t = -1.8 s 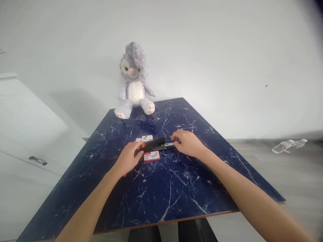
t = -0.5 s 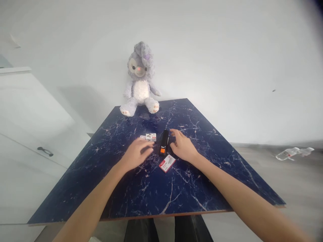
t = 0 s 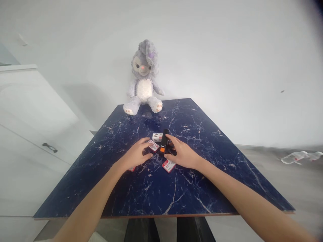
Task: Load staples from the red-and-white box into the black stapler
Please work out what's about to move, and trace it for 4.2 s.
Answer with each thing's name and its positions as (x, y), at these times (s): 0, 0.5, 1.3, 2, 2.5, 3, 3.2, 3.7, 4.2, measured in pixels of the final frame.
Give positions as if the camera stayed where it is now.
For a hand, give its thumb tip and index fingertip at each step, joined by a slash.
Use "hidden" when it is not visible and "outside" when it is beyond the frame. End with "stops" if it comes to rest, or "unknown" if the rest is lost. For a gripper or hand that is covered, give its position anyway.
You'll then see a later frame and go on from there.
red-and-white staple box: (169, 165) (169, 165) (170, 163) (175, 151) (175, 135) (172, 135) (166, 137) (156, 146) (156, 149)
red-and-white staple box: (153, 145) (157, 152) (156, 158) stops
red-and-white staple box: (132, 169) hidden hidden (155, 148) (156, 149) (155, 149) (155, 151) (157, 155) (157, 155)
left hand: (152, 153)/(155, 144) (154, 160)/(160, 144) unknown
right hand: (166, 156)/(166, 135) (165, 156)/(161, 138) (163, 167)/(176, 159) (174, 159)/(176, 150) (174, 142)/(174, 137) (171, 142)/(172, 136) (166, 145)/(165, 137) (167, 144)/(164, 138) (166, 145)/(165, 145)

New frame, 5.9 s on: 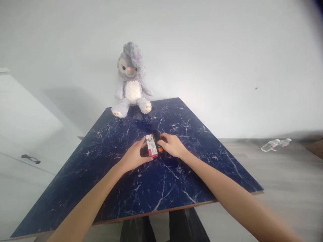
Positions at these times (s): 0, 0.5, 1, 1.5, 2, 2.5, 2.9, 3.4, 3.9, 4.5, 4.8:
black stapler with orange tip: (158, 141) (190, 121) (195, 120) (194, 122) (194, 122) (194, 122) (194, 122) (194, 122) (194, 122) (194, 122) (189, 121)
red-and-white staple box: (153, 153) (186, 128) (189, 128) (189, 128) (189, 128) (189, 128) (189, 128) (189, 128) (189, 128) (189, 128) (185, 128)
red-and-white staple box: (154, 157) (188, 132) (190, 133) (190, 133) (190, 133) (190, 133) (190, 133) (190, 133) (190, 133) (190, 133) (187, 133)
red-and-white staple box: (154, 155) (188, 130) (190, 130) (190, 130) (190, 130) (190, 130) (190, 130) (190, 130) (190, 130) (190, 130) (186, 131)
small white box with black picture: (151, 143) (184, 122) (186, 122) (186, 122) (186, 122) (186, 122) (186, 122) (186, 122) (186, 122) (186, 122) (183, 122)
left hand: (152, 158)/(147, 136) (187, 134)/(183, 120) (182, 133)/(180, 126) (146, 140)/(141, 148) (149, 142)/(141, 149) (149, 142)/(142, 150) (150, 142)/(143, 150) (150, 142)/(143, 150) (150, 141)/(149, 134) (149, 140)/(149, 135) (123, 139)/(123, 134)
right hand: (160, 141)/(159, 141) (193, 121)/(190, 122) (199, 116)/(199, 113) (162, 139)/(166, 144) (167, 138)/(172, 142) (178, 138)/(184, 142) (179, 135)/(185, 139) (175, 136)/(181, 141) (156, 149)/(155, 136) (193, 118)/(195, 114) (190, 121)/(191, 127)

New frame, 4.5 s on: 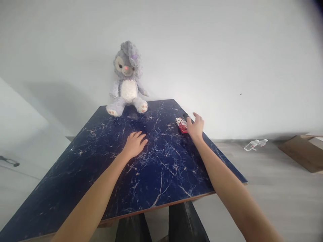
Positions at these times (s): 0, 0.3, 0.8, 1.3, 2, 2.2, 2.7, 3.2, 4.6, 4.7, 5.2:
black stapler with orange tip: (187, 120) (184, 121) (134, 136) (100, 139) (101, 138) (99, 138) (100, 140) (104, 142) (109, 138) (108, 137) (111, 137)
red-and-white staple box: (183, 128) (180, 129) (133, 143) (98, 142) (90, 141) (87, 140) (90, 139) (87, 139) hidden hidden hidden
red-and-white staple box: (184, 132) (182, 133) (134, 147) (118, 147) (98, 147) hidden hidden hidden hidden hidden hidden
red-and-white staple box: (184, 130) (181, 131) (134, 145) (118, 143) (99, 141) stops
small white box with black picture: (180, 122) (178, 123) (134, 134) (106, 134) (109, 132) stops
left hand: (146, 140)/(145, 135) (119, 139)/(119, 134) (107, 135)/(108, 131) (92, 138)/(92, 135) (91, 138)/(91, 136) (90, 139)/(92, 138) (89, 139)/(94, 136) (87, 138)/(91, 134) (94, 137)/(92, 134) (95, 138)/(90, 133) (100, 140)/(99, 133)
right hand: (188, 119)/(190, 115) (185, 122)/(185, 128) (139, 133)/(142, 137) (117, 131)/(122, 126) (115, 138)/(114, 128) (114, 139)/(114, 132) (118, 139)/(116, 132) (121, 140)/(120, 134) (128, 138)/(125, 135) (128, 138)/(125, 133) (140, 130)/(138, 126)

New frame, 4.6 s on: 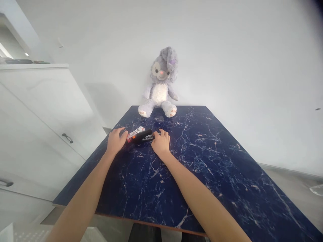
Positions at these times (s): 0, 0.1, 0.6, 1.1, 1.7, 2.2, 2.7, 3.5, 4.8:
red-and-white staple box: hidden hidden hidden hidden (121, 137) (119, 129) (132, 129) (139, 139) (145, 136)
left hand: (127, 132)/(126, 129) (128, 132)/(125, 128) (132, 135)/(131, 129) (137, 140)/(137, 130) (114, 133)/(116, 132) (119, 129)/(117, 127) (128, 131)/(129, 127) (137, 138)/(138, 137) (141, 138)/(143, 134)
right hand: (156, 139)/(154, 135) (156, 138)/(154, 134) (168, 133)/(167, 128) (152, 144)/(150, 130) (160, 136)/(158, 134) (162, 133)/(159, 132) (159, 134)/(158, 134) (150, 139)/(144, 138) (151, 135)/(151, 134)

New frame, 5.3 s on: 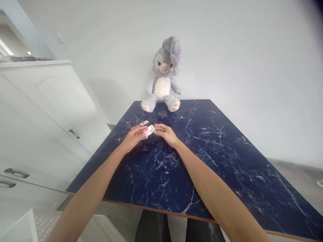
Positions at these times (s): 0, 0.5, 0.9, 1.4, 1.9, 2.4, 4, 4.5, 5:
black stapler with orange tip: (149, 124) (149, 124) (145, 131) (145, 130) (144, 128) stops
red-and-white staple box: (149, 130) (125, 132) (132, 128) (123, 131) (128, 128) (125, 126) (130, 138) stops
left hand: (147, 134)/(147, 128) (123, 128)/(123, 129) (130, 129)/(132, 127) (140, 136)/(140, 127) (126, 128)/(125, 124) (126, 129)/(124, 125) (126, 127)/(128, 123) (118, 129)/(121, 127) (128, 138)/(127, 127)
right hand: (154, 132)/(154, 127) (154, 133)/(154, 128) (154, 134)/(153, 128) (154, 135)/(154, 122) (154, 134)/(153, 126) (155, 133)/(154, 126) (154, 135)/(155, 136) (154, 137)/(156, 140) (153, 145)/(155, 147)

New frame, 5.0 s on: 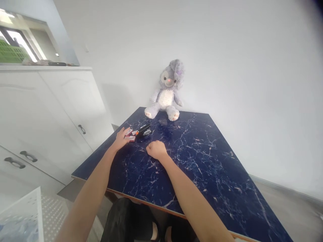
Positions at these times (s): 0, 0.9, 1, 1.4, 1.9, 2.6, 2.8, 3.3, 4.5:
black stapler with orange tip: (144, 132) (144, 132) (144, 132) (144, 132) (144, 132) (143, 131) (144, 131) (151, 138) (175, 150)
red-and-white staple box: (131, 138) (131, 136) (132, 134) (132, 134) hidden hidden hidden hidden (156, 153)
left hand: (129, 139)/(129, 129) (128, 138)/(131, 130) (128, 137)/(130, 130) (129, 130)/(131, 127) unknown
right hand: (149, 147)/(151, 150) (147, 152)/(149, 156) (146, 152)/(149, 156) (145, 153)/(149, 158) (145, 154)/(149, 158) (145, 154)/(150, 159) (146, 154)/(151, 159) (156, 141)/(160, 149) (177, 154)/(180, 151)

